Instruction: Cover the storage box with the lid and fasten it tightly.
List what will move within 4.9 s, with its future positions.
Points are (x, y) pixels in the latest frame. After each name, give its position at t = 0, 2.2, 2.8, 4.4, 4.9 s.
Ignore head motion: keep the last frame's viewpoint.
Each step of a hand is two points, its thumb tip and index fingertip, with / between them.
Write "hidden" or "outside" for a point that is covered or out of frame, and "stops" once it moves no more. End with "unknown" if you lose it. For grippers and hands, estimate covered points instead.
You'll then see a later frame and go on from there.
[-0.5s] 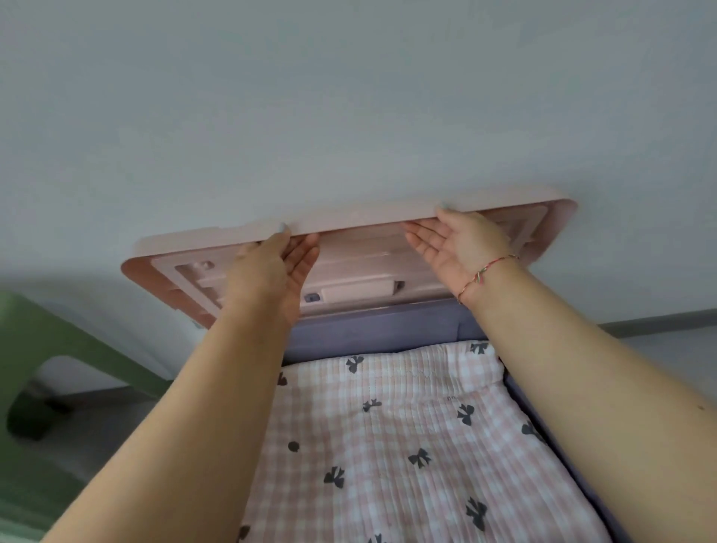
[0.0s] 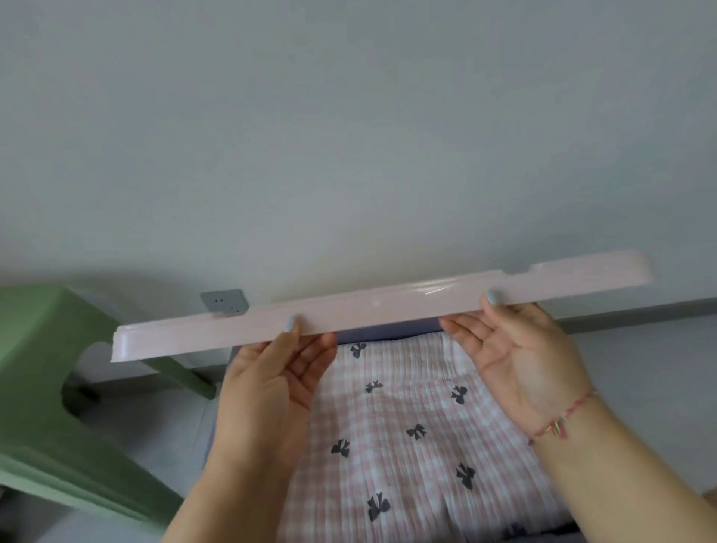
pink storage box lid: (381, 305) (390, 412) (388, 407) (390, 387) (388, 389)
left hand: (293, 317)/(303, 318) (386, 506)/(361, 471) (269, 398)/(244, 392) (247, 362)/(224, 360) (241, 372)/(219, 379)
right hand: (476, 298)/(469, 298) (429, 501)/(442, 475) (500, 357)/(522, 348) (510, 322)/(543, 338) (510, 317)/(539, 343)

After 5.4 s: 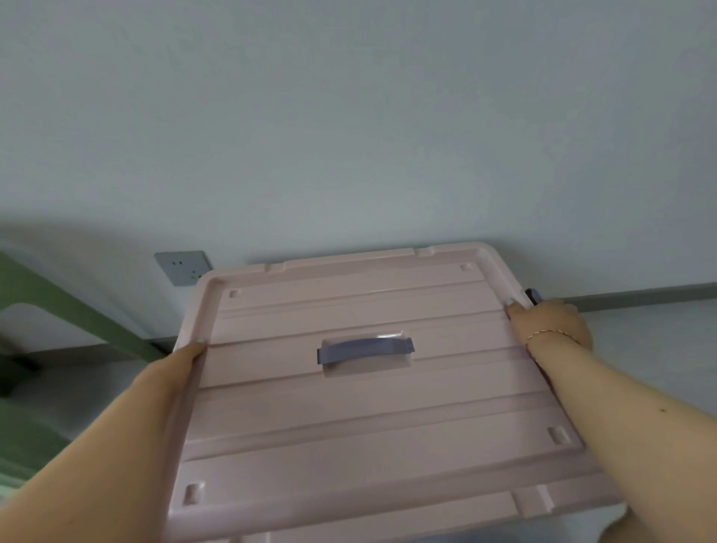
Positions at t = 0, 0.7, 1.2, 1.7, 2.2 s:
purple box latch: hidden (167, 350) (171, 342) (176, 334) (176, 334)
left hand: (206, 343)/(189, 369) (182, 354)/(155, 362) (188, 347)/(161, 358) (190, 340)/(160, 351) (189, 341)/(160, 351)
right hand: (510, 301)/(540, 301) (524, 308)/(552, 310) (525, 304)/(545, 305) stops

